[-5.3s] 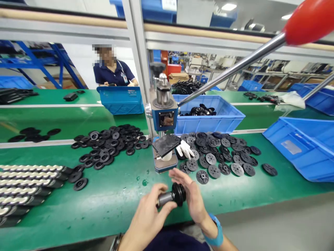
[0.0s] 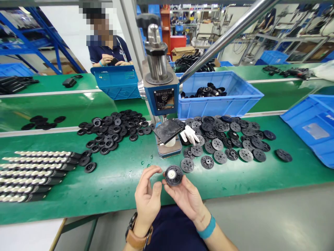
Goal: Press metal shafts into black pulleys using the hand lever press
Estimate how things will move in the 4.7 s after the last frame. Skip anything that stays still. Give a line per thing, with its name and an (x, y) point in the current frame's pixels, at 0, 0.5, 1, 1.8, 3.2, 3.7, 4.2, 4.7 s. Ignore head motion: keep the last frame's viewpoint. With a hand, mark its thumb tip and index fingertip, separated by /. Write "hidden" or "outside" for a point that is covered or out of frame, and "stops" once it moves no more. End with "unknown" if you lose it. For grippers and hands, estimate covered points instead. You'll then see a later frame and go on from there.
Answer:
metal shaft with black pulley assembly: (173, 176) (171, 176) (168, 180) (178, 183) hidden hidden hidden hidden
metal shaft with white tip: hidden hidden hidden hidden (61, 166) (145, 180) (172, 180) (173, 186)
left hand: (159, 180)/(160, 170) (165, 180)/(164, 173) (160, 177)/(162, 172) (171, 179)/(172, 177) (62, 167)/(64, 167) (141, 178)/(142, 180) (178, 181)/(179, 178) (177, 190)/(176, 184)
right hand: (182, 176)/(174, 174) (180, 180)/(176, 166) (185, 184)/(183, 164) (171, 195)/(176, 168) (199, 182)/(196, 180) (164, 193)/(163, 172) (174, 192)/(179, 167) (181, 186)/(177, 180)

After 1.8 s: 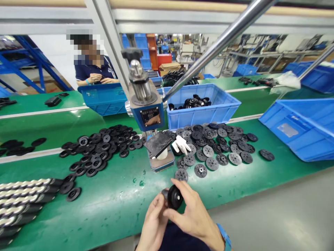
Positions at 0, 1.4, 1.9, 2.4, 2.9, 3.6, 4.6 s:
metal shaft with white tip: hidden (40, 196) (138, 199) (167, 195) (168, 201) (169, 204) (170, 207)
left hand: (166, 194)/(167, 191) (41, 197)/(43, 197) (134, 198)/(134, 199) (173, 195)/(174, 191) (172, 205)/(171, 198) (171, 208)/(170, 204) (172, 209)/(173, 210)
right hand: (167, 212)/(170, 181) (194, 193)/(192, 191) (159, 211)/(157, 187) (170, 207)/(173, 179) (176, 200)/(172, 193) (175, 202)/(172, 197) (173, 208)/(169, 201)

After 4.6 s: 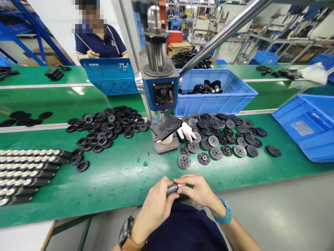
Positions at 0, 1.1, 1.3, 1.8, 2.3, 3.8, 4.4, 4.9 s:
metal shaft with white tip: (172, 188) (173, 185) (173, 185) (163, 178) (166, 180) (173, 192) (173, 185) (162, 175)
large black perforated pulley disc: (184, 162) (184, 162) (184, 162) (184, 162) (185, 168) (180, 191) (176, 186) (160, 176)
left hand: (173, 190)/(174, 191) (174, 187)/(174, 185) (175, 189)/(175, 186) (165, 179)/(163, 176) (167, 182)/(165, 179) (172, 194)/(172, 194) (170, 187)/(175, 184) (164, 180)/(163, 175)
right hand: (175, 189)/(171, 183) (178, 189)/(176, 183) (178, 188)/(175, 181) (179, 167)/(182, 159) (187, 169)/(181, 159) (179, 211)/(174, 176) (178, 203)/(173, 173) (220, 159)/(213, 154)

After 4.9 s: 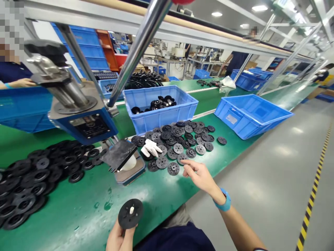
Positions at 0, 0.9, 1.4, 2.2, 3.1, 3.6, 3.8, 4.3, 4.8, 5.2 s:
metal shaft with white tip: (131, 211) outside (87, 248) (118, 237) (118, 238) (130, 248) (130, 247) outside stops
large black perforated pulley disc: (130, 213) outside outside (100, 247) (100, 249) outside outside outside stops
small black pulley ring: (76, 176) (71, 181) (80, 202) (108, 243) (105, 248) outside outside outside outside outside
left hand: (134, 217)/(134, 210) outside (89, 250)/(97, 234) (121, 239)/(119, 227) (120, 236)/(122, 222) (126, 246)/(132, 229) (126, 246)/(135, 226) (126, 250)/(140, 232) outside/(137, 249) outside/(138, 248)
right hand: (183, 166)/(179, 163) (68, 193)/(69, 185) (77, 211)/(74, 193) outside/(100, 236) outside/(96, 245) outside outside outside outside outside

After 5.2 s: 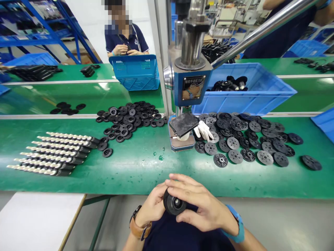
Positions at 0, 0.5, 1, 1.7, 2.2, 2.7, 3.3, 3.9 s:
metal shaft with white tip: (177, 202) (180, 197) (177, 191) (183, 196) (186, 195) (183, 195) (166, 170) (183, 112)
large black perforated pulley disc: (173, 200) (176, 196) (186, 190) (190, 195) (184, 194) (182, 194) (178, 169) (185, 119)
small black pulley ring: (176, 203) (180, 198) (193, 188) (195, 195) (187, 196) (185, 196) (186, 168) (185, 122)
left hand: (175, 194)/(180, 198) (179, 195)/(181, 198) (182, 193)/(185, 189) (185, 198)/(186, 201) (185, 193)/(188, 192) (185, 193)/(187, 191) (173, 168)/(169, 165) (189, 114)/(187, 114)
right hand: (178, 224)/(168, 189) (181, 217)/(170, 186) (204, 185)/(180, 168) (193, 182)/(173, 178) (199, 210)/(181, 173) (177, 225)/(175, 179) (191, 190)/(190, 162) unknown

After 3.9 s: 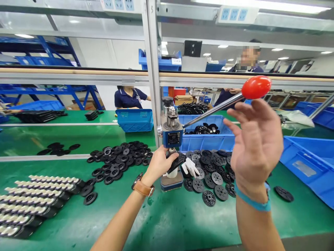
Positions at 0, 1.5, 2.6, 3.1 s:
steel press lever with red knob: (230, 103) (222, 148) (213, 157) (225, 107)
metal shaft with white tip: (171, 152) (172, 155) (171, 155) (164, 164)
large black perforated pulley disc: (173, 157) (174, 159) (171, 160) (173, 171)
small black pulley ring: (173, 160) hidden hidden (177, 172)
left hand: (176, 153)/(175, 153) (176, 155)/(176, 156) (175, 156)/(176, 154) (170, 163)/(171, 160)
right hand: (247, 123)/(254, 102) (274, 157)/(257, 170) (260, 193)/(248, 198) (222, 162)/(218, 140)

